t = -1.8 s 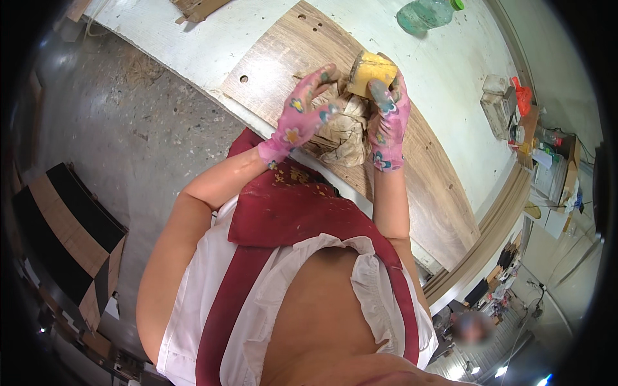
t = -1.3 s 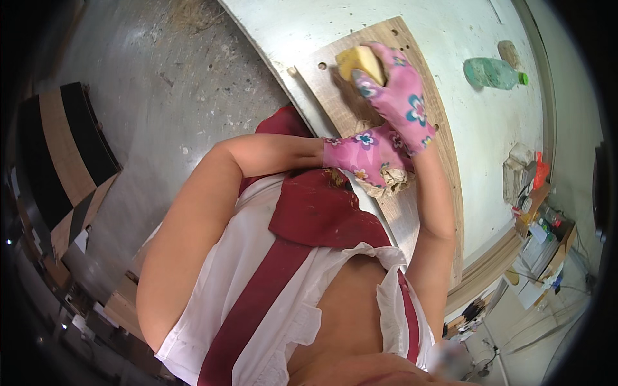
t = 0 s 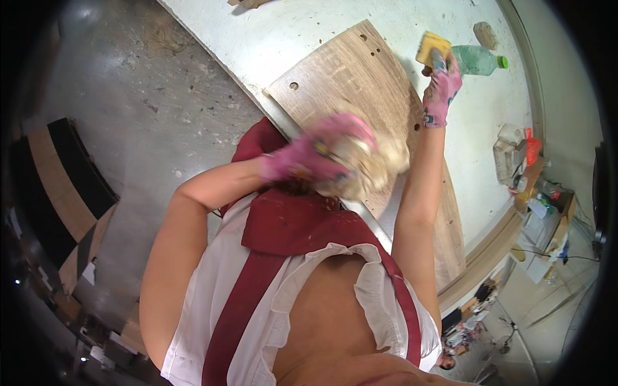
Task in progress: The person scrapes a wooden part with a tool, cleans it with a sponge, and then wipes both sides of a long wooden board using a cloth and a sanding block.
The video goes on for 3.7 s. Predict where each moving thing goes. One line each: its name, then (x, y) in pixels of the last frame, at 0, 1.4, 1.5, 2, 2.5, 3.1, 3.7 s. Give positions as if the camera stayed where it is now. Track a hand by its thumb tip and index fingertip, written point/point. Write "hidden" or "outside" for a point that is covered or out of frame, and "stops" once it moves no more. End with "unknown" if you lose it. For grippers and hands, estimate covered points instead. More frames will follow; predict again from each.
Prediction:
yellow sanding block: (434, 49) (429, 58) (432, 59) (437, 63) (434, 63) (387, 19) (403, 46)
crumpled beige cloth: (365, 159) (258, 70) (307, 94) (376, 50) (336, 96) (365, 126) (364, 116)
long curved wooden board: (381, 145) (366, 155) (366, 153) (368, 156) (365, 154) (375, 158) (384, 167)
left hand: (347, 172)/(368, 146) (240, 85)/(249, 57) (278, 104)/(293, 87) (343, 47)/(361, 26) (294, 109)/(320, 89) (345, 139)/(378, 145) (343, 138)/(376, 144)
right hand: (435, 52)/(442, 46) (429, 60)/(446, 57) (432, 62)/(447, 60) (440, 63)/(451, 61) (431, 64)/(447, 60) (385, 19)/(392, 25) (402, 52)/(406, 52)

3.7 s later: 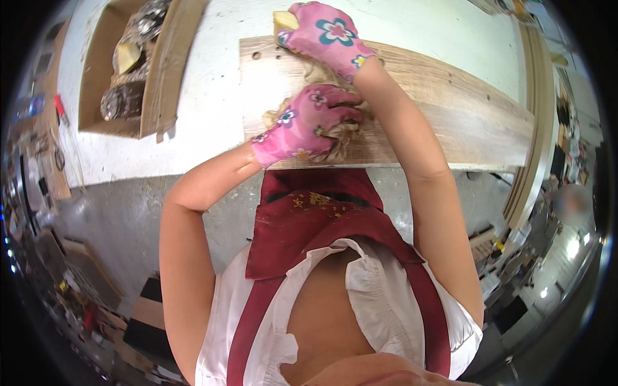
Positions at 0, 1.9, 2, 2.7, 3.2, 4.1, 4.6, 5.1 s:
yellow sanding block: (285, 24) (521, 107) (522, 108) (534, 131) (526, 148) (523, 144) (528, 146) (527, 151)
crumpled beige cloth: (323, 121) (451, 139) (453, 138) (452, 89) (489, 87) (478, 87) (253, 49) (221, 61)
long curved wooden board: (391, 106) (406, 102) (408, 102) (425, 107) (425, 107) (392, 112) (369, 112) (366, 113)
left hand: (333, 140)/(359, 117) (438, 152)/(459, 145) (440, 153)/(461, 145) (452, 102)/(451, 79) (494, 88)/(494, 79) (484, 89)/(484, 74) (267, 44)/(247, 21) (186, 85)/(174, 76)
right hand: (290, 30)/(294, 22) (522, 104)/(520, 108) (523, 106)/(521, 109) (532, 136)/(536, 135) (528, 150)/(529, 148) (527, 147)/(526, 145) (524, 139)/(523, 138) (521, 141)/(521, 137)

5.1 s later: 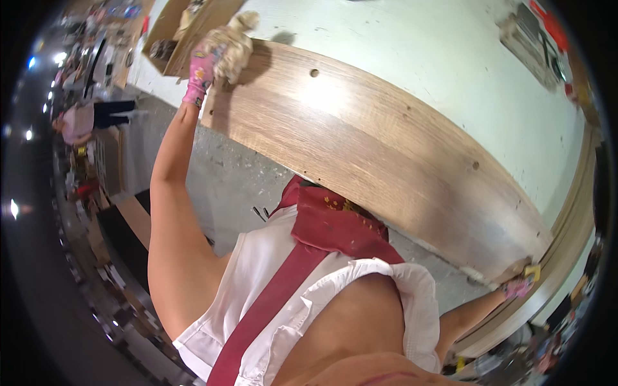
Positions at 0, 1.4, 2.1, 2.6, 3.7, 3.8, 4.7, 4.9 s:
yellow sanding block: (532, 273) (530, 277) (549, 235) (527, 273) (471, 266) (487, 272) (422, 243) (443, 252)
crumpled beige cloth: (232, 48) (535, 238) (486, 258) (486, 259) (516, 219) (516, 218) (483, 205) (412, 122)
long curved wooden board: (372, 145) (473, 208) (490, 209) (490, 209) (476, 205) (477, 204) (438, 189) (398, 147)
left hand: (199, 57)/(195, 49) (529, 245)/(538, 244) (477, 262)/(487, 268) (478, 261)/(488, 266) (517, 219)/(530, 217) (517, 219)/(530, 216) (486, 196)/(509, 186) (406, 120)/(432, 112)
right hand: (531, 258)/(534, 254) (528, 284)/(532, 280) (554, 235)/(551, 239) (528, 275)/(526, 277) (465, 266)/(478, 270) (482, 272)/(490, 277) (405, 241)/(430, 243) (434, 244)/(452, 254)

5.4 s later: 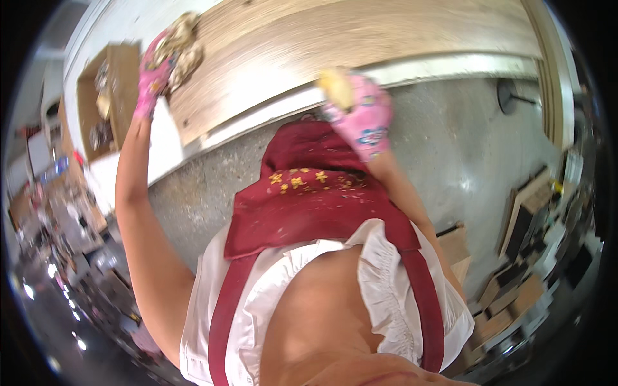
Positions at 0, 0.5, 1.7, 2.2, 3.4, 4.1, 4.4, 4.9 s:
yellow sanding block: (336, 88) (215, 140) (466, 126) (475, 150) (506, 22) (514, 26) (514, 27) (501, 28)
crumpled beige cloth: (180, 50) (207, 54) (424, 61) (520, 57) (404, 53) (144, 124) (146, 109) (167, 103)
long curved wooden board: (323, 39) (305, 38) (316, 14) (316, 14) (308, 40) (297, 25) (306, 17) (389, 14)
left hand: (175, 53)/(169, 31) (179, 54)/(173, 45) (414, 67)/(445, 64) (521, 60)/(531, 56) (408, 80)/(429, 63) (141, 130)/(132, 124) (141, 128)/(131, 122) (163, 103)/(156, 85)
right hand: (320, 104)/(339, 77) (220, 150)/(211, 128) (470, 127)/(467, 125) (480, 152)/(473, 151) (509, 26)/(514, 25) (517, 31)/(518, 28) (504, 28)/(508, 22) (504, 29)/(506, 24)

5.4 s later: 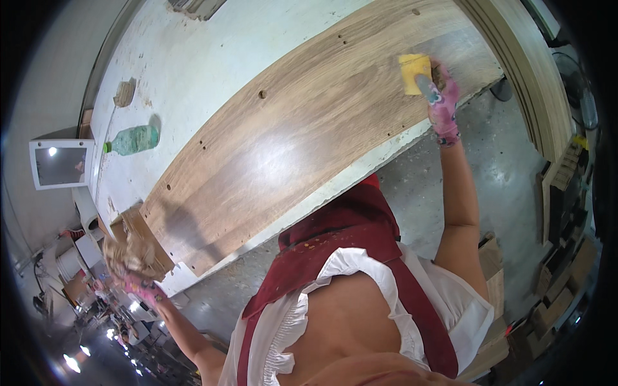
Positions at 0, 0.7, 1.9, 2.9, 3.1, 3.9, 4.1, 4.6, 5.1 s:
yellow sanding block: (415, 73) (408, 93) (411, 95) (428, 64) (437, 55) (405, 34) (446, 25) outside outside
crumpled beige cloth: (130, 255) (423, 8) (493, 88) (299, 54) (201, 135) (167, 236) (169, 234) (179, 270) (145, 280)
long curved wooden board: (299, 140) (346, 81) (345, 85) (282, 144) (266, 153) (244, 173) (257, 166) (276, 158) (232, 112)
left hand: (128, 264)/(120, 260) (425, 7)/outside (499, 89)/(508, 85) (297, 55)/(287, 31) (202, 141)/(186, 124) (154, 240)/(152, 237) (163, 240)/(160, 236) (174, 268)/(170, 261) (143, 274)/(138, 277)
right hand: (420, 77)/(421, 55) (412, 105)/(410, 75) (413, 112)/(407, 79) (430, 64)/(429, 48) (441, 52)/(437, 41) (414, 32)/(413, 24) (444, 23)/(446, 16) outside outside

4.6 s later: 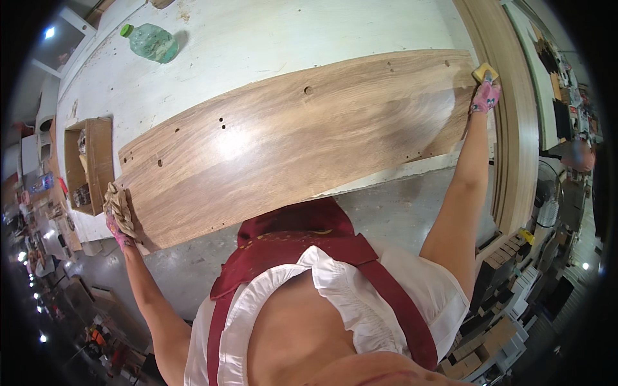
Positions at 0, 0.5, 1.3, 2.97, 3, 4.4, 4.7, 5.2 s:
yellow sanding block: (485, 74) (520, 92) (538, 162) (116, 183) (112, 170) (367, 65) (325, 54) (468, 56)
crumpled beige cloth: (119, 207) (78, 204) (142, 266) (244, 173) (242, 171) (274, 186) (351, 162) (411, 134)
long curved wooden board: (285, 135) (284, 73) (269, 172) (216, 171) (217, 171) (252, 149) (301, 133) (368, 118)
left hand: (115, 203)/(113, 193) (79, 197)/(72, 197) (130, 262)/(123, 249) (264, 182)/(258, 146) (265, 182)/(259, 146) (277, 199)/(295, 175) (350, 180)/(379, 161) (406, 146)/(429, 134)
right hand: (487, 74)/(490, 80) (527, 95)/(520, 87) (541, 151)/(539, 145) (119, 185)/(122, 178) (115, 176)/(119, 166) (354, 65)/(366, 62) (329, 62)/(339, 58) (462, 62)/(465, 68)

